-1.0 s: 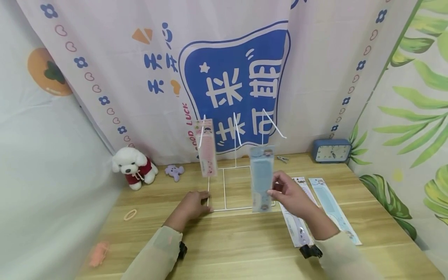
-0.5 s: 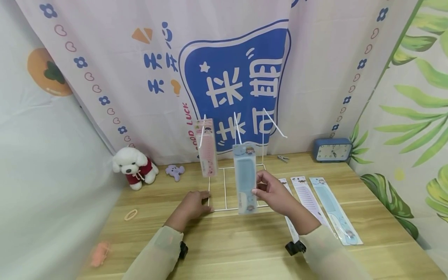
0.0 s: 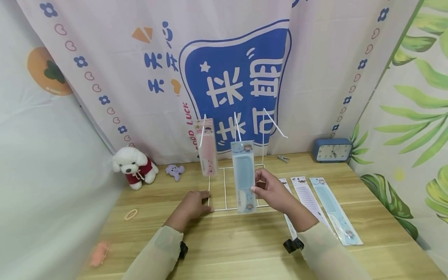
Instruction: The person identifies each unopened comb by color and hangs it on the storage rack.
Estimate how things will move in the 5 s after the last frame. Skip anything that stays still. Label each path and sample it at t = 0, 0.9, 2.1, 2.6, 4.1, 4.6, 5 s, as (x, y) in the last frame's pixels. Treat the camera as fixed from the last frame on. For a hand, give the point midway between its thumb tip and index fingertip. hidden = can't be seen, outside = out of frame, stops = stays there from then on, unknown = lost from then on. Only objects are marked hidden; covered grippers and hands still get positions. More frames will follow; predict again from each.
packaged blue comb: (244, 177) (238, 153) (236, 142) stops
packaged blue comb: (335, 208) (335, 208) (335, 208) (335, 208) (331, 209) (332, 196) (333, 185)
right hand: (246, 184) (241, 158) (239, 149) (239, 148) (323, 198) unknown

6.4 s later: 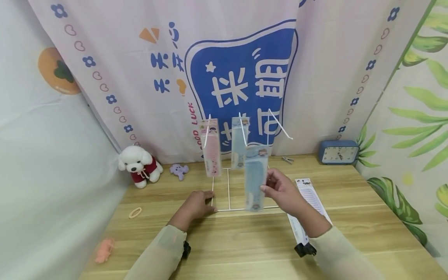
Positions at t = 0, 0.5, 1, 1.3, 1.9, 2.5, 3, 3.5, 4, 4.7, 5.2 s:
packaged blue comb: (255, 179) (247, 176) (247, 174) (246, 162) (244, 150) (241, 146) stops
packaged purple comb: (316, 207) (316, 207) (316, 207) (316, 207) (316, 207) (316, 207) (316, 207) (316, 207) (317, 210) (320, 209) (323, 189)
right hand: (255, 181) (246, 179) (247, 177) (246, 166) (244, 152) (243, 151) (250, 150) (281, 182) (311, 207) (322, 213) (325, 193)

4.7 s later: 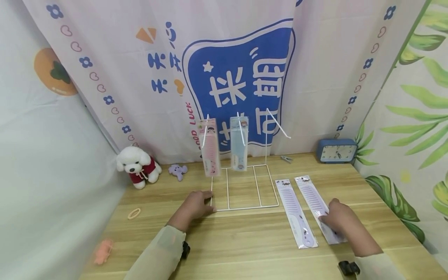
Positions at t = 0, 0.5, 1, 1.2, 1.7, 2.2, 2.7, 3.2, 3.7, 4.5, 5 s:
packaged purple comb: (318, 208) (321, 188) (311, 171) (299, 169) (289, 170) (284, 166) (272, 145) (269, 140) stops
right hand: (321, 212) (323, 192) (305, 181) (295, 181) (287, 181) (282, 175) (272, 153) (268, 150) (267, 149) (274, 170) (285, 204)

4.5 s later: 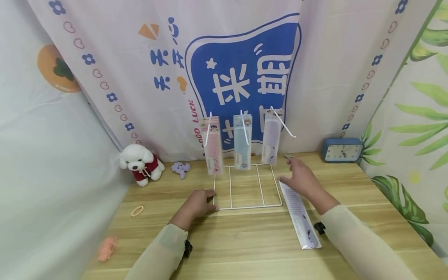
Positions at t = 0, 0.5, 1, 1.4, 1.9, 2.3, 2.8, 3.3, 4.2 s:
packaged purple comb: (299, 212) (298, 211) (299, 210) (306, 203) (316, 182) (310, 170) (291, 171) (292, 170) (277, 147)
right hand: (278, 169) (289, 204) (295, 207) (306, 198) (315, 179) (308, 176) (292, 176) (291, 175) (278, 151)

